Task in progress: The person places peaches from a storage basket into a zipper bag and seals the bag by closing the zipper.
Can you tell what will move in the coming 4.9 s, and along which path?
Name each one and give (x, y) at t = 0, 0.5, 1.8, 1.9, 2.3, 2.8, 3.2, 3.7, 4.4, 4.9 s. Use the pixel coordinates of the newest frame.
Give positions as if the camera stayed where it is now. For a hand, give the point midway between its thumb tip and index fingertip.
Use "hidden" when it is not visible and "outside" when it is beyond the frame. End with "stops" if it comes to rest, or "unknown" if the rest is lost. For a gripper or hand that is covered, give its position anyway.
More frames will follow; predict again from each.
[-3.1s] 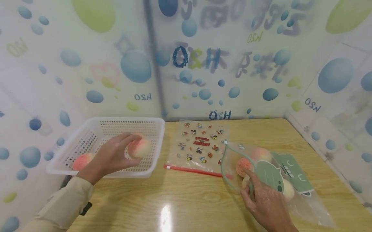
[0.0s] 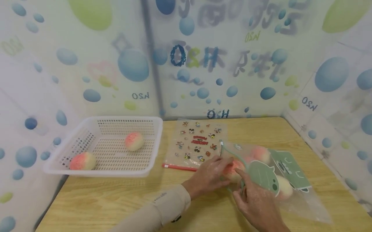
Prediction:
clear zipper bag with green dinosaur print: (271, 177) (272, 178) (273, 179) (273, 179) (273, 180) (275, 180) (275, 180) (275, 177) (275, 171) (285, 160)
left hand: (231, 171) (236, 174) (232, 175) (231, 176) (219, 165) (219, 154) (219, 153) (222, 152) (228, 133) (235, 122)
right hand: (235, 181) (230, 184) (231, 184) (231, 184) (233, 185) (241, 185) (237, 201) (250, 194) (316, 168) (359, 153)

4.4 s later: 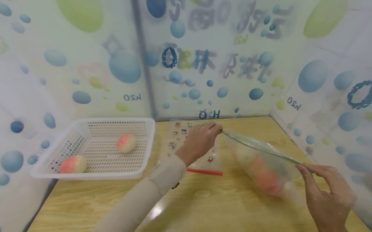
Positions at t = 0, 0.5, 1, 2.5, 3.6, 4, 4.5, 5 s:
clear zipper bag with green dinosaur print: (263, 168) (271, 156) (270, 162) (261, 184) stops
left hand: (219, 132) (224, 122) (223, 127) (210, 156) (204, 160) (201, 162) (203, 164) (205, 166)
right hand: (299, 164) (335, 148) (330, 149) (210, 157) (211, 162) (212, 164) (214, 166) (215, 167)

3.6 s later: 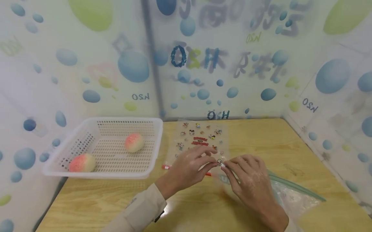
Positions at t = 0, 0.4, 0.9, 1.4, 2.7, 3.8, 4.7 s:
clear zipper bag with green dinosaur print: (272, 192) (272, 192) (273, 192) (274, 192) (266, 190) (265, 190) (261, 190)
left hand: (213, 164) (210, 166) (211, 168) (214, 171) (221, 172) (227, 175) (233, 174)
right hand: (220, 167) (222, 169) (224, 172) (225, 173) (233, 175) (239, 176) (245, 177)

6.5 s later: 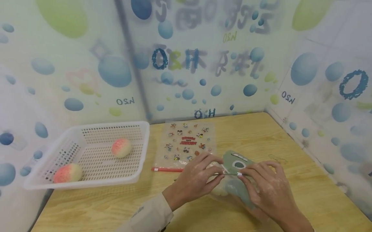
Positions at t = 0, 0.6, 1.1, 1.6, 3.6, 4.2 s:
left hand: (220, 175) (217, 177) (213, 178) (211, 179) (184, 173) (175, 179)
right hand: (237, 175) (242, 177) (247, 179) (252, 179) unknown

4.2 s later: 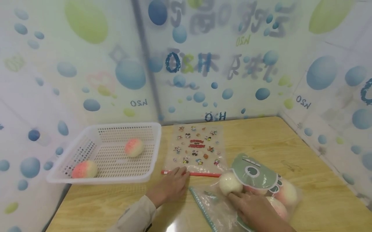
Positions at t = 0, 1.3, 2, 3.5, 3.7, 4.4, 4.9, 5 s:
clear zipper bag with green dinosaur print: (248, 192) (259, 186) (261, 178) (260, 154) (259, 152) (257, 144) (262, 149) (263, 150)
right hand: (229, 203) (251, 185) (250, 177) (252, 157) (252, 153) (249, 146) (253, 152) (254, 154)

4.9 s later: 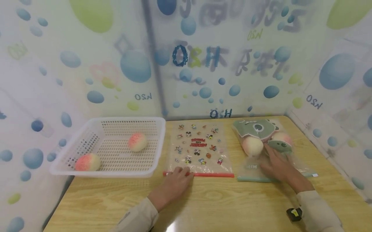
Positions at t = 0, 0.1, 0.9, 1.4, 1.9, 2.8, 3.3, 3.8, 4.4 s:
left hand: (188, 179) (187, 178) (186, 174) (185, 170) (183, 166) (183, 162) (177, 156) (149, 139) (139, 141)
right hand: (259, 152) (260, 154) (217, 174) (214, 174) (216, 163) (224, 160) (223, 161) (222, 162) (222, 166)

